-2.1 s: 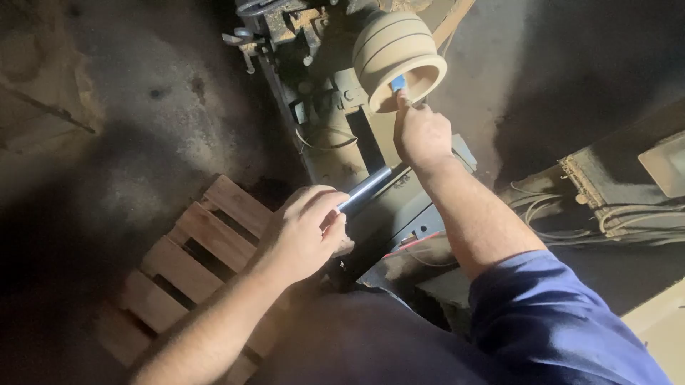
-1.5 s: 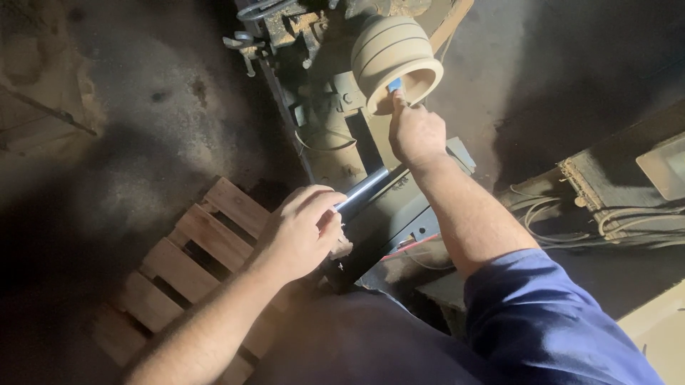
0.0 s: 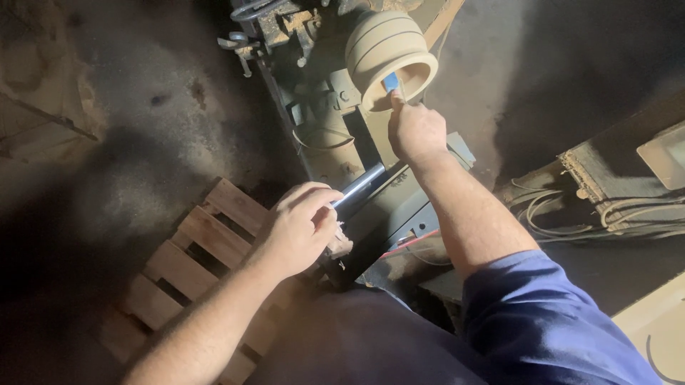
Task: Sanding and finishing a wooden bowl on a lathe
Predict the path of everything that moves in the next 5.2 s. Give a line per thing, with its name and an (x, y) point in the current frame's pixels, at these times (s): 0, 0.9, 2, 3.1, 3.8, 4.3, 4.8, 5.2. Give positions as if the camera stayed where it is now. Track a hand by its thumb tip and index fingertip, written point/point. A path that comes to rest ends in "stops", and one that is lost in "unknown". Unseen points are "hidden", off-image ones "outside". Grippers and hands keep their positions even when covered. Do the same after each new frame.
blue sandpaper strip: (392, 84) hidden (430, 174) (381, 211) (389, 97) hidden hidden hidden
left hand: (333, 211)/(342, 198) (324, 211)/(337, 200) (335, 211)/(340, 194) (372, 202)/(378, 191) (341, 205)/(353, 185) (320, 213)/(342, 189) stops
right hand: (395, 119)/(391, 99) (391, 104)/(384, 103) (426, 176)/(414, 182) (384, 244)/(401, 190) (399, 111)/(395, 98) (381, 103)/(388, 112) (370, 111)/(382, 111) (371, 124)/(382, 114)

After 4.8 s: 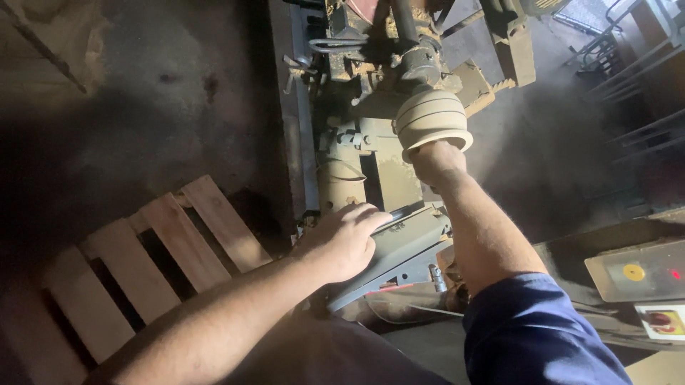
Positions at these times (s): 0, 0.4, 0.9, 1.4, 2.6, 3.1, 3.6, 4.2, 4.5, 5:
left hand: (365, 233)/(389, 220) (365, 232)/(391, 220) (366, 233)/(390, 224) (368, 236)/(392, 222) (369, 235)/(394, 223) stops
right hand: (408, 160)/(415, 164) (406, 172)/(415, 166) (416, 187)/(418, 171) (438, 176)/(434, 158) (429, 182)/(428, 158) (424, 176)/(424, 154) (425, 161)/(423, 163) (422, 154)/(422, 161) (422, 144)/(424, 163) (421, 140)/(423, 152)

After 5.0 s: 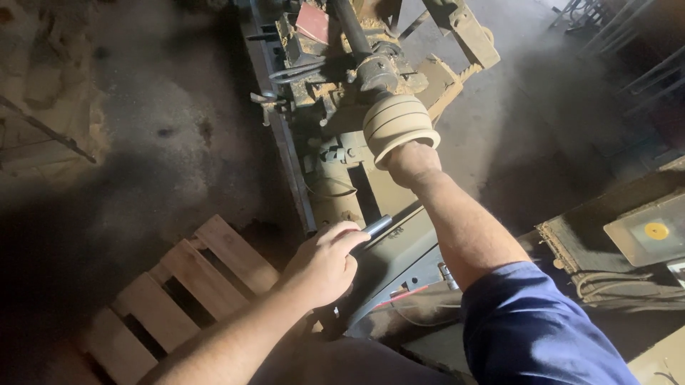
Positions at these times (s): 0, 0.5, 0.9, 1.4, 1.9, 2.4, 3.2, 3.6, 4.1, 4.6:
blue sandpaper strip: hidden hidden hidden hidden (395, 156) (393, 156) (397, 153) (398, 155) (399, 157) (410, 196)
right hand: (386, 148)/(393, 158) (387, 150)/(391, 159) (388, 150)/(394, 158) (395, 163)/(392, 164) (405, 187)/(398, 160) (397, 181)/(395, 158) (397, 175)/(398, 156) (398, 180)/(402, 159) (397, 174)/(395, 168) (400, 167)/(389, 164)

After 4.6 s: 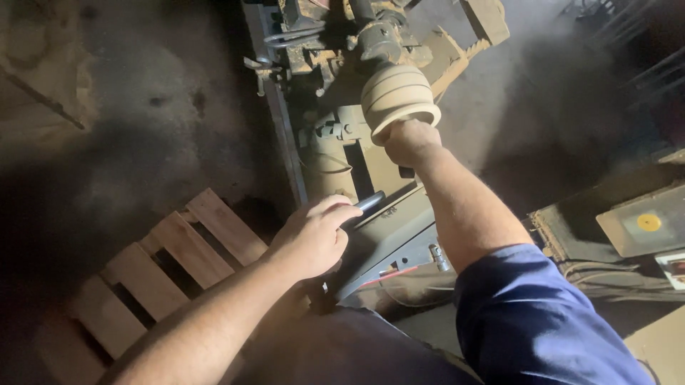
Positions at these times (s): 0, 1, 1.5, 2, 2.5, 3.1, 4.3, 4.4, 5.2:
blue sandpaper strip: (406, 171) (350, 172) (337, 158) (320, 156) (324, 153) (327, 129) (379, 120) (380, 121) (375, 113)
left hand: (341, 223)/(362, 212) (255, 283)/(285, 250) (237, 287)/(284, 258) (173, 233)/(207, 206) (203, 203)/(231, 194) (232, 156)/(255, 170) (275, 164)/(290, 173) (279, 167)/(292, 175) (261, 142)/(282, 163)
right hand: (398, 140)/(386, 137) (353, 164)/(342, 161) (348, 142)/(348, 140) (326, 132)/(353, 119) (337, 126)/(365, 120) (353, 102)/(351, 109) (349, 128)/(363, 123) (350, 128)/(361, 126) (346, 127)/(356, 116)

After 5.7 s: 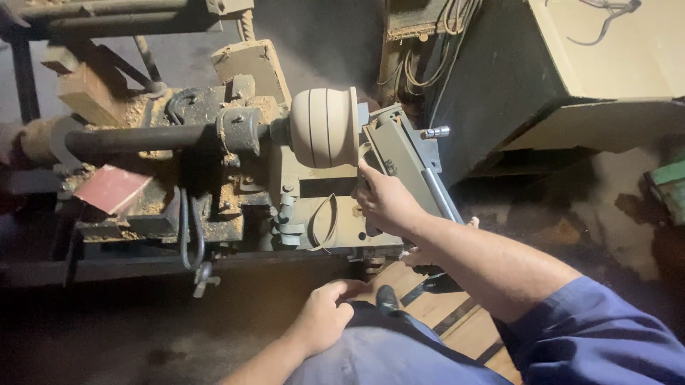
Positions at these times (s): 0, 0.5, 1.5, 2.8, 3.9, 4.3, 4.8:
blue sandpaper strip: (362, 176) (370, 149) (335, 197) (348, 159) (341, 152) (325, 121) (336, 113)
left hand: (343, 309)/(368, 287) (358, 262)/(372, 235) (318, 222)/(327, 215) (345, 181)/(354, 198) (340, 187)/(328, 148) (330, 167)/(328, 126) (342, 160)/(339, 118)
right hand: (362, 189)/(349, 163) (382, 185)/(367, 144) (344, 180)/(355, 145) (346, 127)/(356, 135) (347, 144)/(356, 154) (331, 171)/(328, 165) (345, 164)/(339, 156)

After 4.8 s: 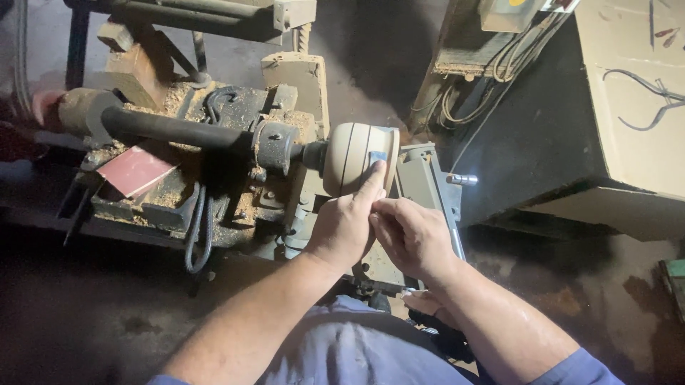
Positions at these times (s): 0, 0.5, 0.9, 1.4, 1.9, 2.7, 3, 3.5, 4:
blue sandpaper strip: (378, 160) (364, 155) (352, 160) (325, 254) (293, 260) (296, 251) (286, 251) hidden hidden
left hand: (372, 205)/(379, 163) (353, 203)/(365, 159) (353, 202)/(356, 164) (328, 220)/(335, 224) (305, 205)/(319, 195) (305, 195)/(309, 172) (301, 192)/(318, 184) (329, 185)/(334, 211) (308, 193)/(326, 175)
right hand: (377, 216)/(372, 207) (361, 222)/(353, 199) (329, 222)/(319, 200) (315, 214)/(302, 173) (302, 218)/(288, 176) (279, 213)/(272, 171) (294, 211)/(283, 166) (325, 215)/(323, 167) (294, 207)/(298, 160)

